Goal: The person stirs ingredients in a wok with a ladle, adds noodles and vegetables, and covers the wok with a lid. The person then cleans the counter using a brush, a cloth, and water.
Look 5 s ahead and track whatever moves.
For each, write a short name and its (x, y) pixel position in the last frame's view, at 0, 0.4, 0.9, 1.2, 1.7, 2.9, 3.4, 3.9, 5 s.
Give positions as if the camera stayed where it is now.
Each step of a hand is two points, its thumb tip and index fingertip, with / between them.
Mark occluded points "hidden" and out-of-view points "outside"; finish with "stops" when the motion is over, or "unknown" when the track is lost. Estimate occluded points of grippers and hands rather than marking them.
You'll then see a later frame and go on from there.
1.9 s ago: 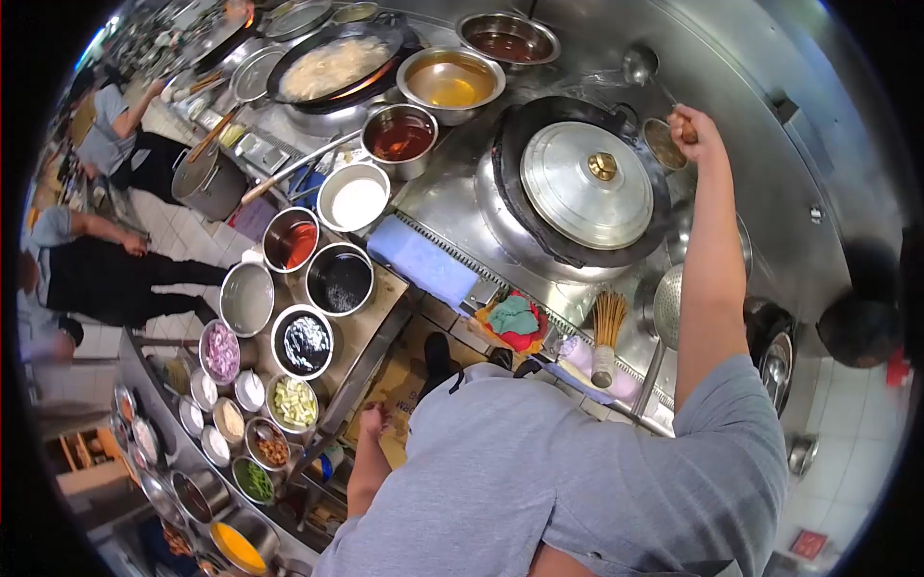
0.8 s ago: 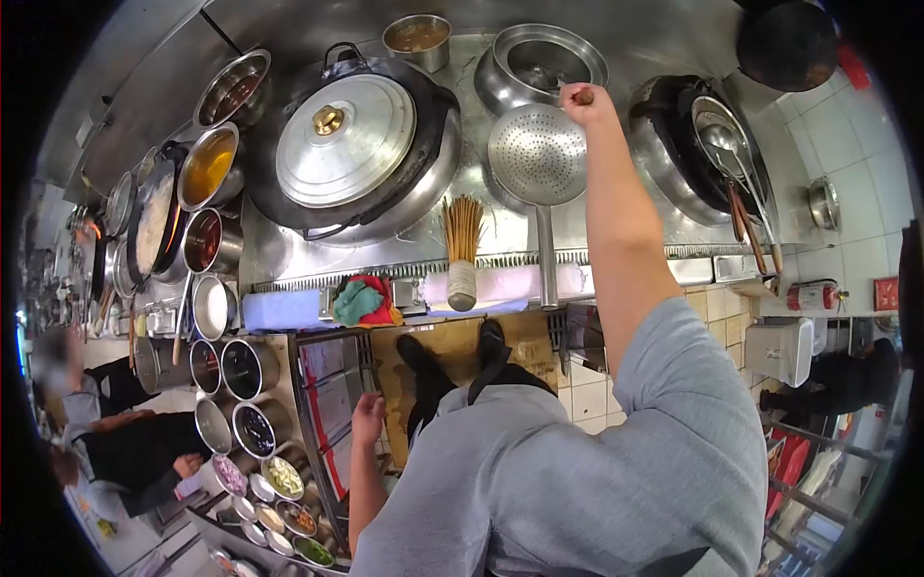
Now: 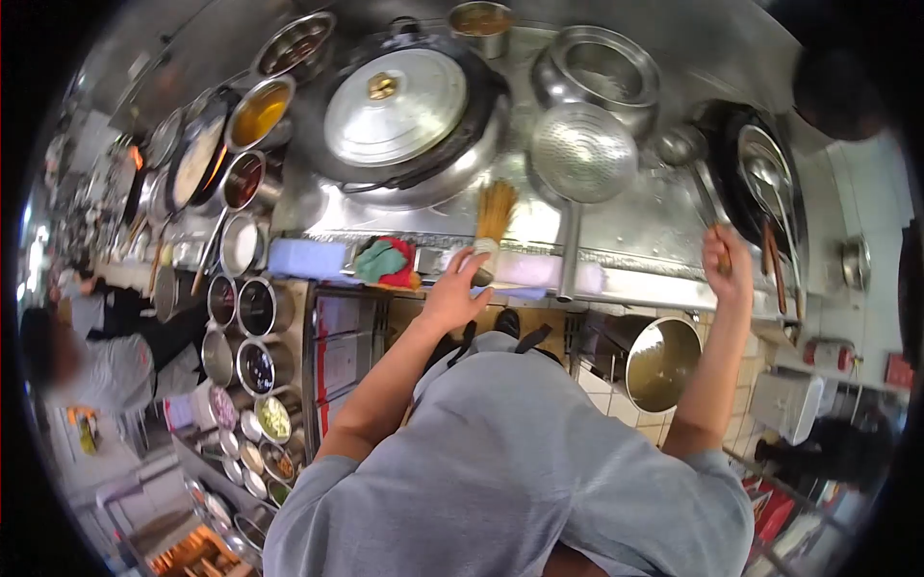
steel ladle with wooden handle: (700, 185) (620, 205) (595, 226) stops
bamboo wok brush: (492, 228) (492, 228) (492, 228) (489, 220) (258, 151) (295, 187) (307, 225) (351, 229) (420, 229)
green cloth: (380, 261) (392, 261) (382, 294) (376, 305) (347, 376) (363, 417) (361, 308) (405, 286) (405, 282)
left hand: (488, 291)/(485, 255) (394, 275)/(388, 238) (383, 301)/(392, 285) (376, 318)/(380, 300) (344, 375)/(350, 368) (363, 412)/(366, 410) (352, 327)/(346, 297) (389, 294)/(386, 265) (393, 299)/(387, 264)
right hand: (722, 227)/(717, 227) (614, 300)/(627, 270) (508, 260)/(529, 244) (482, 249)/(498, 226) (214, 161)/(211, 140) (284, 186)/(289, 177) (298, 219)/(301, 213) (345, 225)/(348, 221) (427, 233)/(432, 228)

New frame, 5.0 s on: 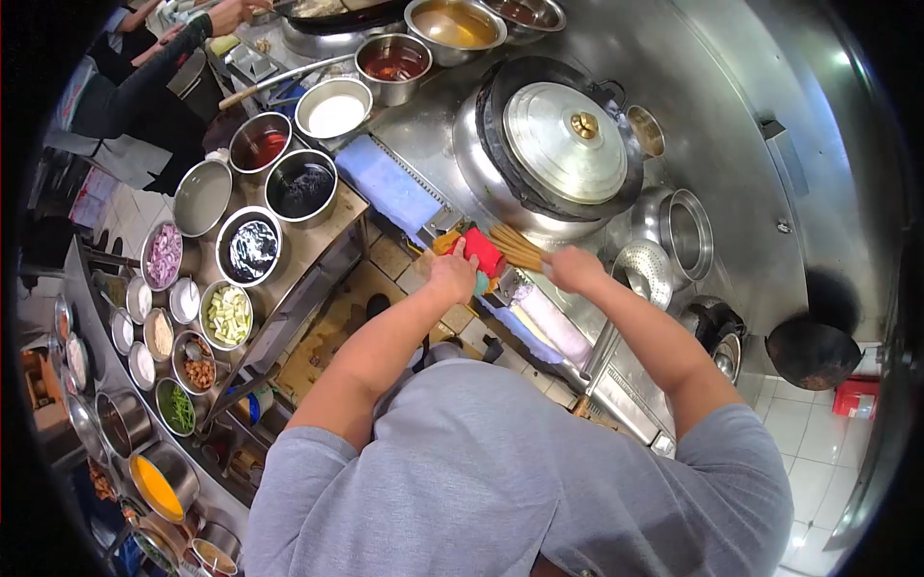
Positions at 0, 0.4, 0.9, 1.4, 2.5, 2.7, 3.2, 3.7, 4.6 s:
steel ladle with wooden handle: (606, 353) (606, 353) (606, 353) (606, 353) (647, 351) (634, 338) (631, 301) (633, 298) (593, 288)
bamboo wok brush: (523, 251) (516, 243) (551, 262) (597, 285) (671, 379) (651, 353) (624, 358) (627, 350) (733, 469)
green cloth: (478, 283) (479, 281) (477, 275) (492, 256) (480, 255) stops
perforated steel skimmer: (641, 273) (641, 273) (641, 273) (641, 273) (642, 284) (639, 281) (639, 278) (641, 279) (615, 259)
left hand: (462, 290)/(473, 256) (463, 283)/(470, 257) (463, 288)/(475, 254) (481, 271)/(492, 235) (601, 360)/(605, 386) (586, 332)/(595, 351) (585, 277)/(586, 304) (581, 283)/(582, 308) (572, 300)/(558, 305)
right hand: (552, 269)/(550, 265) (545, 266)/(544, 264) (582, 278)/(582, 276) (616, 303)/(613, 298) (668, 398)/(671, 393) (657, 373)/(656, 367) (643, 385)/(638, 378) (643, 383)/(638, 378) (721, 484)/(730, 482)

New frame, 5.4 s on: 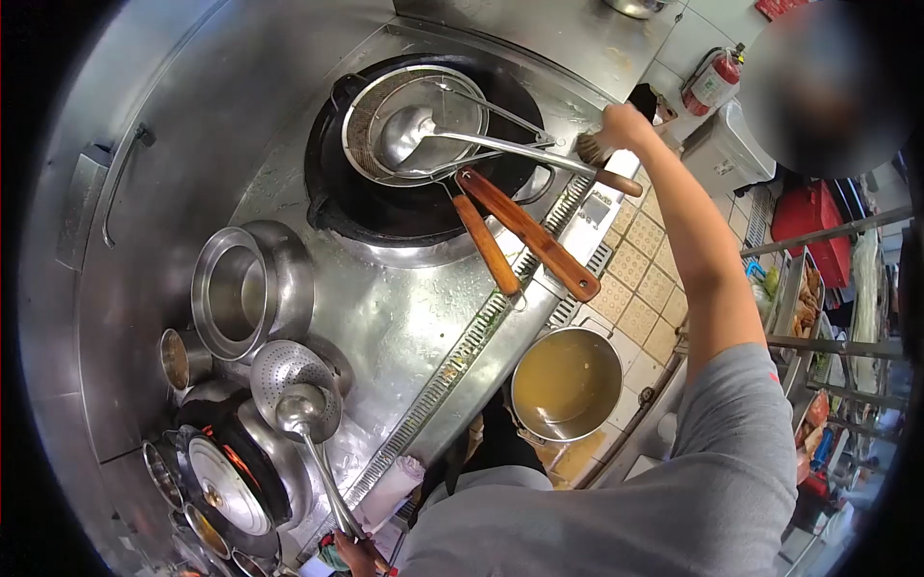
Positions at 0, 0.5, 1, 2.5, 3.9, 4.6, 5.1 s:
steel ladle with wooden handle: (322, 470) (327, 466) (332, 465) (336, 472) (331, 490) (336, 490) (327, 513)
bamboo wok brush: (595, 146) (588, 165) (686, 197) (556, 216) (496, 303) (461, 337) (435, 331)
perforated steel skimmer: (296, 391) (294, 391) (294, 393) (284, 414) (261, 467) stops
left hand: (334, 530)/(343, 525) (334, 533)/(343, 525) (339, 530)/(352, 522) (341, 529)/(354, 519) (334, 531)/(345, 526) (340, 532)/(349, 519) (367, 562)/(356, 559)
right hand: (602, 133)/(613, 127) (600, 153)/(613, 150) (713, 253)/(698, 242) (574, 213)/(585, 193) (502, 333)/(512, 317) (473, 334)/(488, 331) (457, 337)/(467, 324)

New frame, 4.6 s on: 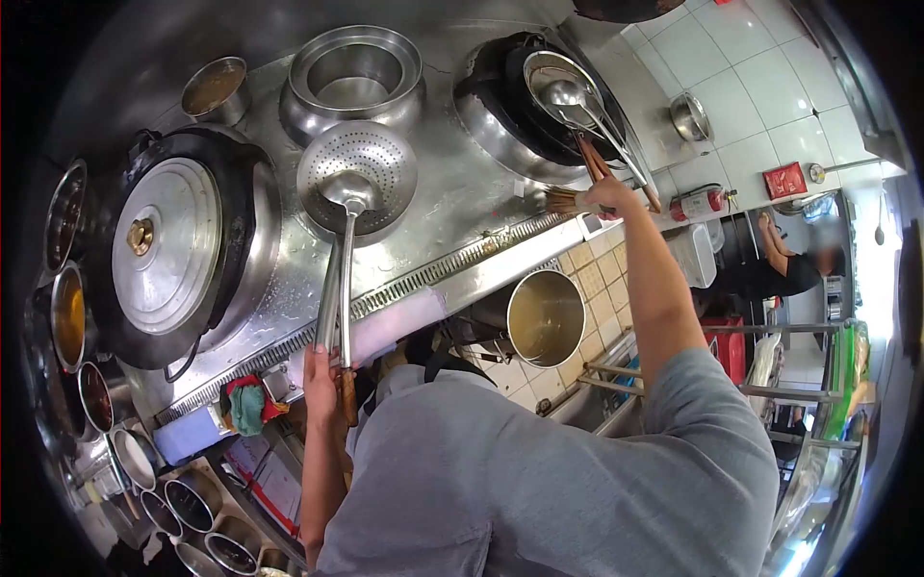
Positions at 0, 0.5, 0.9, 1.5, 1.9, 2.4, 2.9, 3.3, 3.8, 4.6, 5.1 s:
steel ladle with wooden handle: (346, 288) (337, 300) (416, 266) (456, 225) (481, 248) (542, 232) (544, 215) (529, 210) (502, 212) (493, 231) (462, 231)
bamboo wok brush: (567, 201) (552, 191) (554, 202) (581, 200) (567, 218) (548, 246) (533, 266) (540, 238) (507, 243) (505, 281) (497, 295)
perforated steel skimmer: (357, 179) (378, 172) stops
left hand: (316, 347)/(324, 342) (344, 398)/(331, 388) (396, 358)/(384, 324) (375, 259)/(393, 217) (514, 233)/(490, 239) (630, 231)/(608, 226) (635, 189)/(616, 188) (613, 161)/(598, 159) (594, 149)/(577, 151) (572, 185)/(540, 178) (549, 158)/(516, 161)
right hand: (582, 200)/(588, 205) (564, 199)/(566, 200) (559, 212)/(556, 210) (574, 205)/(580, 202) (565, 224)/(571, 224) (543, 232)/(544, 214) (520, 250)/(528, 262) (526, 235)/(536, 226) (496, 237)/(506, 226) (493, 263)/(493, 265) (482, 283)/(484, 284)

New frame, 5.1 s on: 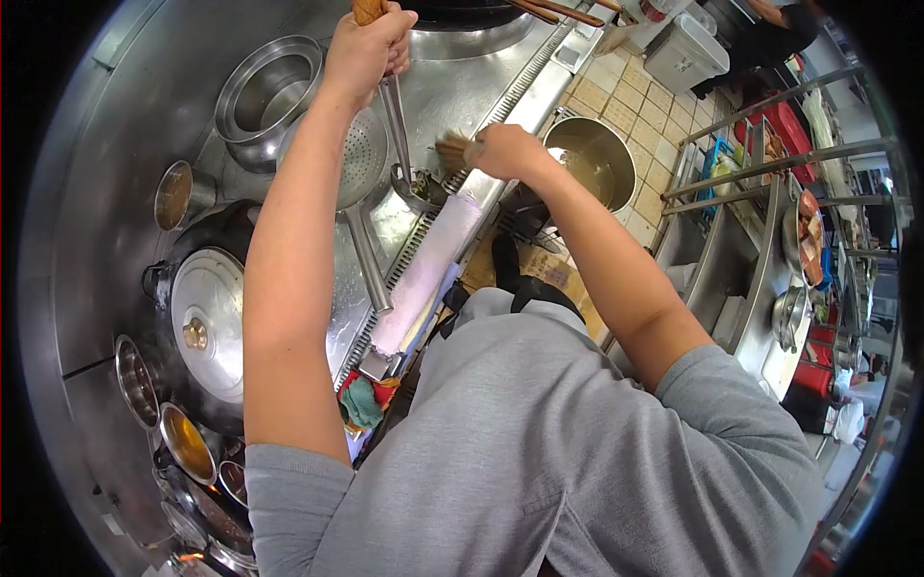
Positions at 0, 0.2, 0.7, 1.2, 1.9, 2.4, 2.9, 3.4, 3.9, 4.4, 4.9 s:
steel ladle with wooden handle: (397, 123) (393, 127) (369, 140) (356, 147) (386, 141) (444, 159) (205, 186) (315, 189) (706, 187) (794, 214) (747, 176)
bamboo wok brush: (459, 150) (443, 152) (444, 111) (421, 172) (518, 77) (564, 161) (362, 199) (361, 268) (367, 262) stops
left hand: (419, 13)/(391, 38) (415, 13)/(383, 37) (343, 32)/(325, 59) (309, 47)/(296, 74) (342, 123)/(345, 136) (438, 206)/(443, 183) (217, 270)/(230, 229) (345, 334)/(351, 320) (678, 288)/(678, 288) (792, 282)/(785, 281) (715, 116)/(715, 122)
right hand: (478, 159)/(485, 160) (468, 149)/(478, 155) (471, 125)/(474, 119) (450, 158)/(442, 151) (568, 107)/(562, 88) (598, 191)/(598, 176) (389, 220)/(368, 213) (386, 301)/(386, 296) (655, 259)/(637, 247) (779, 238)/(772, 228) (756, 186)/(752, 184)

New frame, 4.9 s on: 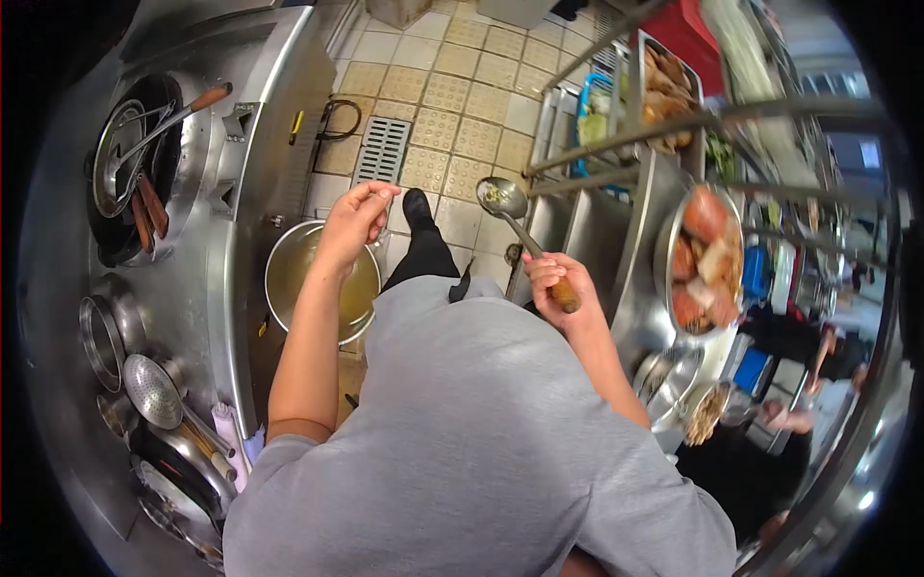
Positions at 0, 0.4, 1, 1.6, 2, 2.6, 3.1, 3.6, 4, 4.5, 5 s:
steel ladle with wooden handle: (525, 238) outside outside outside outside (362, 205) (332, 398) (381, 432) (399, 483) (375, 492) (265, 562)
round white plate: (612, 483) (612, 483) (612, 483) (612, 483) (612, 483) (612, 483) (612, 483) (614, 496) (590, 495) (576, 525) (576, 525)
left hand: (388, 189)/(398, 194) (379, 33)/(384, 37) (385, 268)/(382, 281) (412, 102)/(409, 109) (423, 171)/(415, 175) (487, 310)/(490, 308) (506, 341)/(504, 336) (575, 487)/(590, 497) (555, 492)/(564, 499) (457, 552)/(458, 549) (464, 450)/(464, 448)
right hand: (547, 252)/(536, 251) outside outside outside outside (415, 143)/(412, 127) (341, 328)/(335, 315) (389, 388)/(382, 386) (394, 465)/(391, 464) (366, 476)/(361, 478) (267, 539)/(266, 537)

